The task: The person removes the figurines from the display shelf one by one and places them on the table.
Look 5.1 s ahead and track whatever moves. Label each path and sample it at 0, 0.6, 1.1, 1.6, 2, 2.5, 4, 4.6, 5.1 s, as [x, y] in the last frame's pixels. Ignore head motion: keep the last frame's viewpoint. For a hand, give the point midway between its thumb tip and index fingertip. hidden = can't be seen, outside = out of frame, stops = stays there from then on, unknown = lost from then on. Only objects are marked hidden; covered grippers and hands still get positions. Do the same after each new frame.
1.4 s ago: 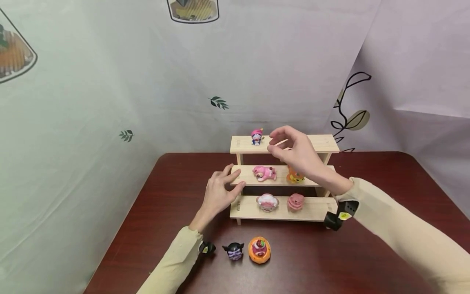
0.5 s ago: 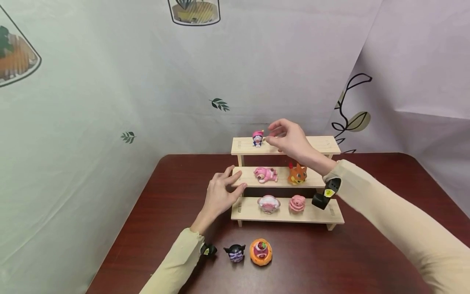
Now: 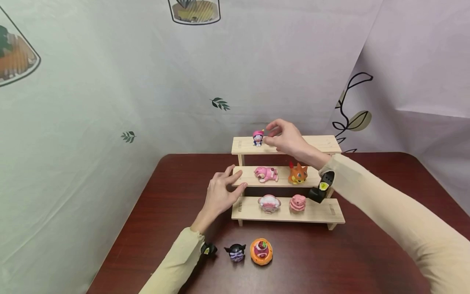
small pink-hooded figurine: [258, 138] [258, 138] [257, 138] [257, 138] [257, 138] [258, 138] [263, 146] [267, 150] [272, 156]
right hand: [263, 135] [259, 134] [256, 135] [255, 136] [254, 136] [255, 136] [259, 145] [264, 148] [268, 155]

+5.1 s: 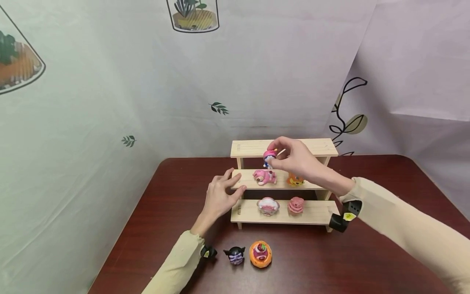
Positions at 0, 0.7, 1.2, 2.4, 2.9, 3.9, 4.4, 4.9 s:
small pink-hooded figurine: [269, 158] [274, 170] [273, 178] [278, 197] [279, 205] [281, 217] [282, 225] [283, 231]
right hand: [266, 158] [271, 171] [269, 179] [276, 200] [277, 208] [277, 220] [280, 228] [280, 236]

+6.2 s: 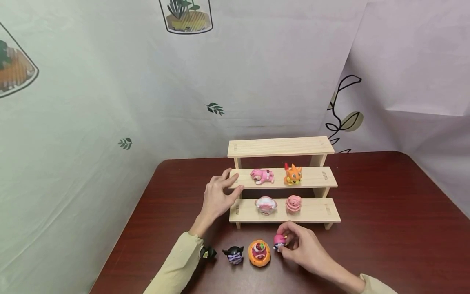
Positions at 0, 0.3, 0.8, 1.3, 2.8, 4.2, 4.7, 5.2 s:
right hand: [277, 247] [276, 249] [276, 253] [276, 254] [279, 254] [307, 208] [306, 192] [303, 184]

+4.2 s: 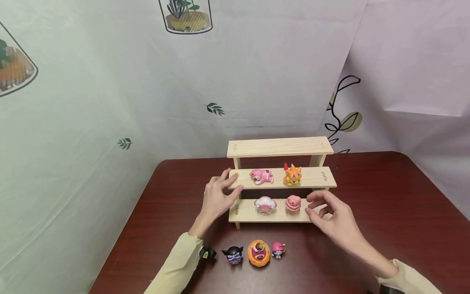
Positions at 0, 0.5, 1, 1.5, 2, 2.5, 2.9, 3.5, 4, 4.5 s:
orange Charmander figurine: [292, 175] [292, 175] [292, 175] [292, 175] [292, 174] [293, 175] [293, 174] [295, 176] [299, 179] [304, 183]
right hand: [306, 208] [306, 192] [302, 184] [297, 177] [293, 176] [292, 177] [293, 177] [297, 178] [299, 182] [304, 186]

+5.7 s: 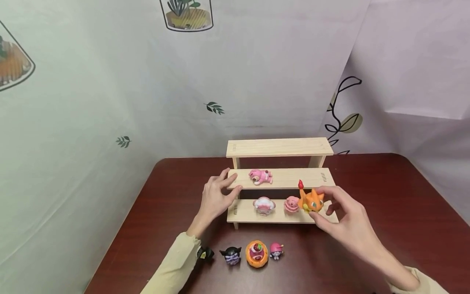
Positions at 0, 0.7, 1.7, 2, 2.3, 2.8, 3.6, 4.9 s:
orange Charmander figurine: [311, 201] [311, 211] [310, 228] [310, 231] [309, 235] [307, 241] [304, 244] [299, 247]
right hand: [312, 206] [312, 217] [311, 235] [310, 238] [310, 241] [308, 247] [304, 250] [300, 253]

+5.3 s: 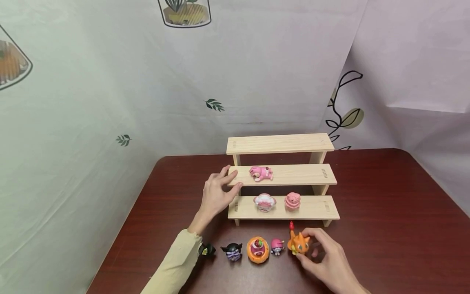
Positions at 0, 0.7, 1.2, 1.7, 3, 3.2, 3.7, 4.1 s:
right hand: [298, 250] [295, 248] [294, 249] [294, 249] [298, 248] [304, 242] [309, 219] [303, 192]

